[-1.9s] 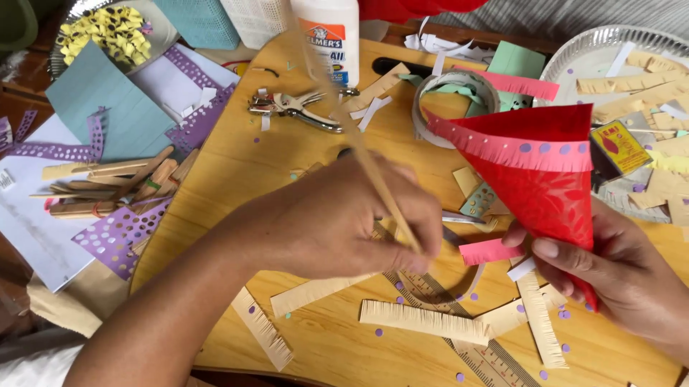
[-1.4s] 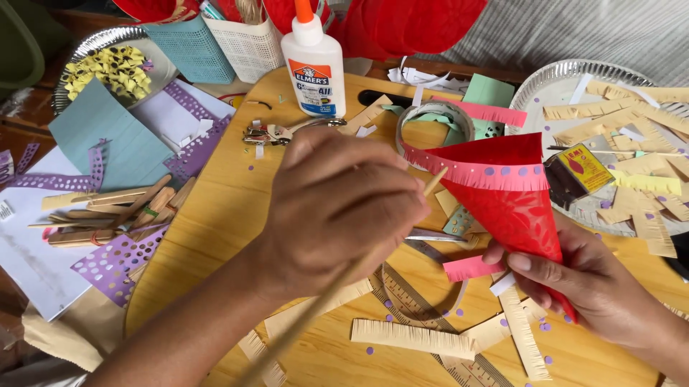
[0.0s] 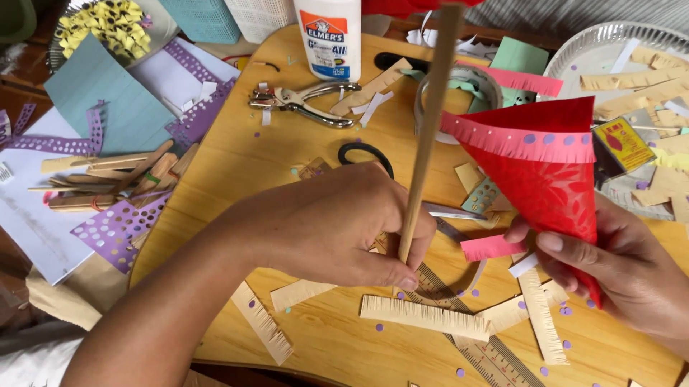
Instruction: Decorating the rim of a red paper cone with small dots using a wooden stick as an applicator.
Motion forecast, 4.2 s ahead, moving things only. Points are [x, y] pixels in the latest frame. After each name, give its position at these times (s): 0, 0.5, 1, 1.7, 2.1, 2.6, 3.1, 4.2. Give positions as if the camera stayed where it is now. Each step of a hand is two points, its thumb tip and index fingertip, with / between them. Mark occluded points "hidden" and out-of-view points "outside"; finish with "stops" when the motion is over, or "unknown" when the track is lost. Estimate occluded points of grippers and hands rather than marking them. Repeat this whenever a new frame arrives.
red paper cone with pink fringe: [541, 175] [547, 177] [540, 180] [532, 185] [527, 187] [526, 188] [526, 190] [545, 177]
long wooden stick: [426, 145] [438, 160] [372, 114] [281, 150] [376, 251] [377, 251] [380, 251] [455, 162]
small purple paper dot: hidden [404, 283] [454, 256] [509, 158] [508, 146] [502, 145] [502, 145] [505, 135]
left hand: [410, 282]/[396, 278] [421, 280]/[393, 270] [423, 192]/[415, 175] [457, 165]/[444, 150] [483, 186]/[453, 194] [482, 180]/[451, 193] [481, 173]/[458, 189] [420, 287]/[405, 277]
right hand: [545, 240]/[519, 233] [546, 244]/[523, 235] [544, 242]/[516, 237] [533, 241]/[511, 239] [527, 243]/[507, 236] [524, 245]/[504, 236] [523, 246]/[502, 233] [541, 239]/[517, 231]

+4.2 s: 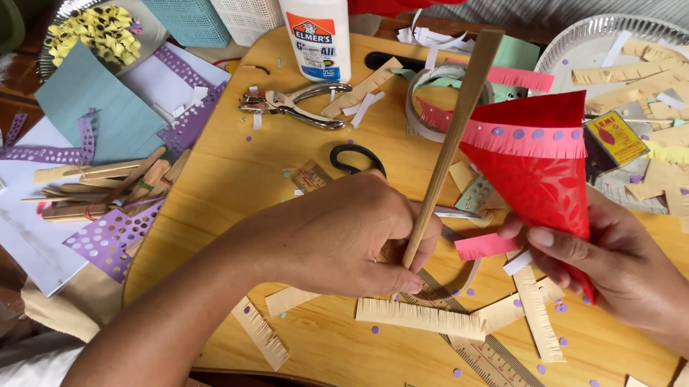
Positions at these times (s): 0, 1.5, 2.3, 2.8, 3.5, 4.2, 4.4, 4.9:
red paper cone with pink fringe: [538, 172] [527, 176] [524, 179] [528, 178] [537, 169] [532, 169] stops
long wooden stick: [446, 161] [372, 257] [370, 255] [285, 259] [412, 230] [308, 206] [402, 248] [412, 254]
small purple paper dot: [497, 131] [490, 137] [485, 142] [491, 138] [508, 117] stops
left hand: [414, 287]/[399, 278] [462, 182]/[445, 198] [463, 170]/[436, 186] [460, 176]/[432, 185] [489, 297]/[469, 284] [495, 263]/[472, 252] [494, 300]/[471, 285] [491, 300]/[466, 288]

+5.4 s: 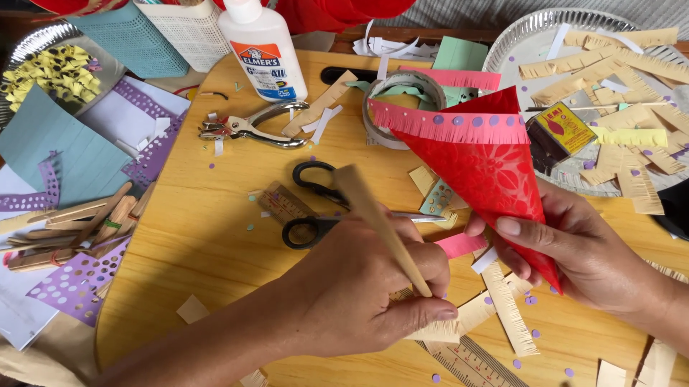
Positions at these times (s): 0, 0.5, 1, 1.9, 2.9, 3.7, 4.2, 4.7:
long wooden stick: [388, 234] [187, 251] [189, 265] [182, 261] [378, 246] [258, 282] [238, 278] [238, 278]
small purple paper dot: [456, 120] [453, 128] [454, 131] [452, 134] [468, 130] [466, 134] stops
left hand: [458, 310]/[428, 300] [376, 178]/[358, 165] [360, 158]/[347, 155] [361, 157]/[348, 155] [454, 292]/[435, 283] [388, 192]/[383, 180] [377, 176]/[368, 172] [376, 175]/[366, 170]

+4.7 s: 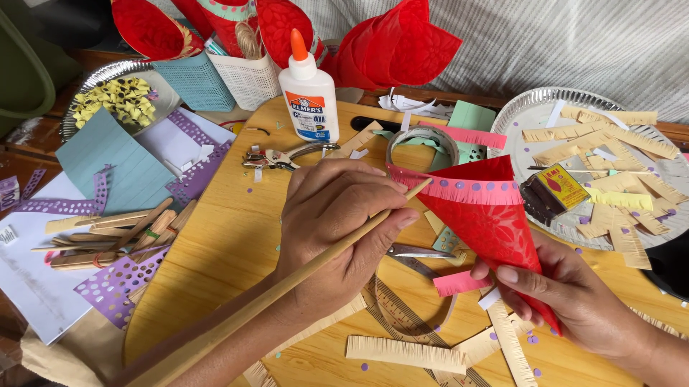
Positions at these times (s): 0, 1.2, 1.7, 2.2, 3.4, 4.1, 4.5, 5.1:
red paper cone with pink fringe: [488, 224] [512, 199] [503, 191] [514, 188] [486, 221] [500, 214] [500, 215] [490, 219]
long wooden stick: [289, 283] [306, 214] [404, 222] [421, 246] [218, 201] [459, 224] [461, 240] [210, 167]
small purple paper dot: [364, 367] [364, 367] [364, 367] [364, 367] [364, 367] [364, 367] [371, 348] [412, 201]
left hand: [410, 208]/[401, 204] [447, 266]/[444, 264] [404, 364]/[392, 346] [377, 372]/[366, 353] [384, 188]/[369, 179] [411, 359]/[391, 339] [409, 356]/[393, 338] [393, 193]/[376, 186]
right hand: [502, 271]/[477, 273] [530, 252]/[515, 260] [532, 250]/[516, 233] [543, 242]/[516, 230] [513, 268]/[487, 247] [529, 265]/[499, 243] [527, 264]/[498, 244] [518, 269]/[494, 255]

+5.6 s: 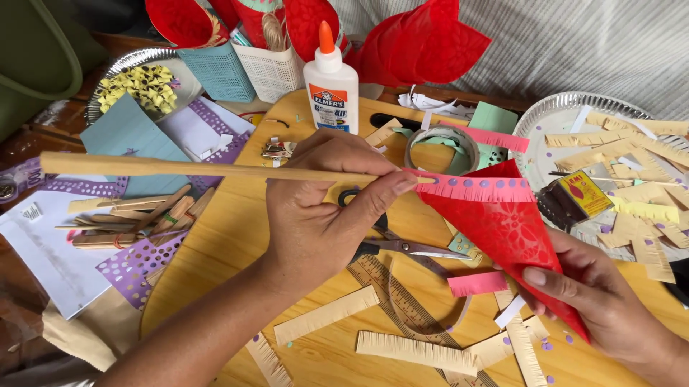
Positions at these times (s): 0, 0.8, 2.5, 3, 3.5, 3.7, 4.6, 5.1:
red paper cone with pink fringe: [504, 226] [503, 226] hidden hidden [532, 203] [518, 217] stops
long wooden stick: [239, 172] [241, 177] [196, 222] [203, 225] [265, 161] [312, 78] [380, 43] [412, 58]
small purple paper dot: [255, 338] [255, 338] hidden [242, 332] [352, 226] [414, 166] hidden hidden
left hand: [412, 180]/[398, 173] [416, 177]/[403, 176] [239, 326]/[233, 319] [242, 317]/[236, 311] [317, 204]/[314, 205] [386, 140]/[383, 136] [460, 110]/[457, 103] [464, 111]/[453, 118]

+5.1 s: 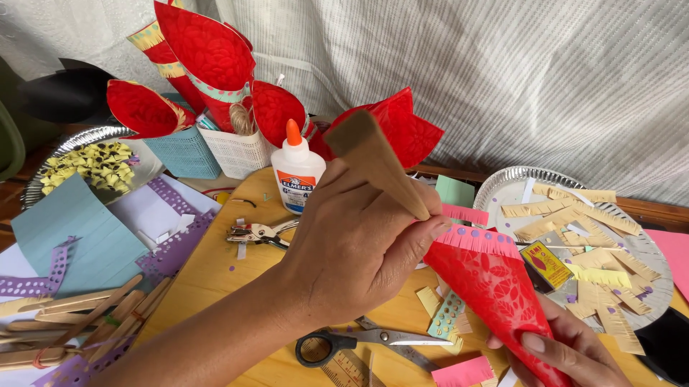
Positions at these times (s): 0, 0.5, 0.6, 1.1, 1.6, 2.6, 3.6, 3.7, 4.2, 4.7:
red paper cone with pink fringe: [490, 285] [494, 290] [494, 290] [493, 290] [499, 287] [506, 250] stops
long wooden stick: [382, 167] [408, 179] [409, 177] [378, 139] [358, 123] [463, 331] outside outside [460, 276] [562, 317]
left hand: [435, 215]/[424, 219] [443, 225]/[418, 232] [442, 223]/[417, 232] [438, 219]/[421, 226] [446, 225]/[438, 222] outside outside outside outside outside
right hand: [525, 340]/[497, 304] [522, 354]/[495, 333] [522, 354]/[496, 323] [525, 354]/[497, 321] [529, 348]/[498, 338] [533, 319]/[515, 300] [536, 321]/[517, 305] [535, 321]/[516, 304] [532, 318]/[514, 302] [535, 321]/[531, 323]

